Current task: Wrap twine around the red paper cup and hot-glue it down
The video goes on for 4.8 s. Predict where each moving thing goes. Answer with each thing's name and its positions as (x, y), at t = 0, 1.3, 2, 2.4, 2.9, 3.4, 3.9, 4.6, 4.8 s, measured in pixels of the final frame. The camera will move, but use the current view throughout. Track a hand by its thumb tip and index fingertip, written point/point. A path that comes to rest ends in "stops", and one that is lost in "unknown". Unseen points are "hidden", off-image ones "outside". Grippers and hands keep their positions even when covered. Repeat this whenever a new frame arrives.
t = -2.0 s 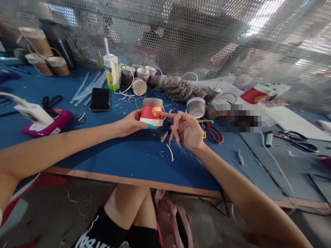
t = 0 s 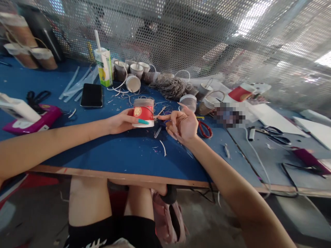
blue hot glue gun: (163, 123) (184, 107) (183, 112) (181, 112) (183, 112) (184, 112) (184, 113) (186, 111) (186, 110)
left hand: (142, 122)/(150, 112) (144, 119)/(148, 111) (145, 118)/(147, 110) (144, 119)/(147, 111) (142, 119)/(146, 108) stops
right hand: (183, 98)/(177, 124) (171, 109)/(173, 113) (163, 113)/(171, 129) (158, 118)/(169, 132) (163, 119)/(175, 133) (165, 120)/(175, 132) (164, 122)/(173, 132) (168, 120)/(177, 130) (169, 121)/(176, 129)

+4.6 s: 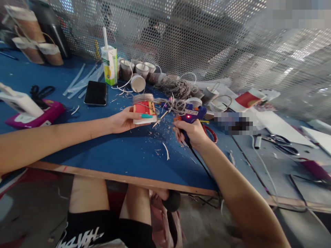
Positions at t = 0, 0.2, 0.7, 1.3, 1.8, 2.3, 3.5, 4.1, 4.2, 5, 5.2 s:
blue hot glue gun: (192, 114) (192, 114) (191, 112) (169, 125) stops
left hand: (145, 117)/(149, 109) (145, 117)/(149, 109) (145, 115)/(148, 108) (143, 107)/(147, 107) (150, 120)/(154, 112) (147, 115)/(150, 109) (147, 124)/(152, 112) (145, 120)/(153, 111) (146, 124)/(153, 112) (145, 127)/(154, 115) (144, 126)/(154, 114)
right hand: (172, 123)/(181, 134) (173, 124)/(181, 133) (171, 118)/(179, 124) (186, 114)/(176, 110) (200, 115)/(167, 127) (207, 98)/(187, 120) (195, 104)/(178, 126) (187, 109)/(174, 131) (181, 113)/(171, 132) (196, 107)/(180, 124) (182, 118)/(170, 131)

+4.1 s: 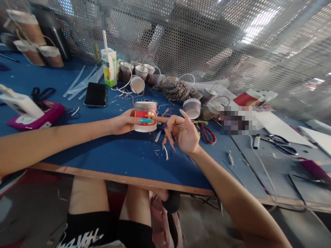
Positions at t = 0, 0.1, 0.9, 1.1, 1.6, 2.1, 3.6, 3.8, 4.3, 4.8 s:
red paper cup wrapped with twine: (145, 116) (145, 114) (146, 115) (146, 115) (145, 115) (146, 116) (146, 112) (147, 111) (142, 111) (143, 110)
blue hot glue gun: (162, 126) (162, 126) (162, 126) (162, 126) (162, 126) (162, 126) (162, 126) (162, 126) (169, 125) (197, 113)
left hand: (144, 121)/(152, 112) (145, 125)/(153, 113) (144, 128)/(153, 115) (143, 127)/(153, 114) (144, 127)/(152, 114) (147, 129)/(153, 115) (142, 122)/(152, 113) (142, 119)/(151, 111) (145, 119)/(150, 112) (146, 116)/(149, 111)
right hand: (185, 110)/(173, 131) (179, 114)/(170, 133) (194, 108)/(179, 125) (180, 119)/(169, 131) (192, 102)/(181, 123) (174, 122)/(167, 132) (189, 118)/(184, 137) (180, 107)/(184, 120) (173, 132)/(172, 126) (174, 111)/(176, 125)

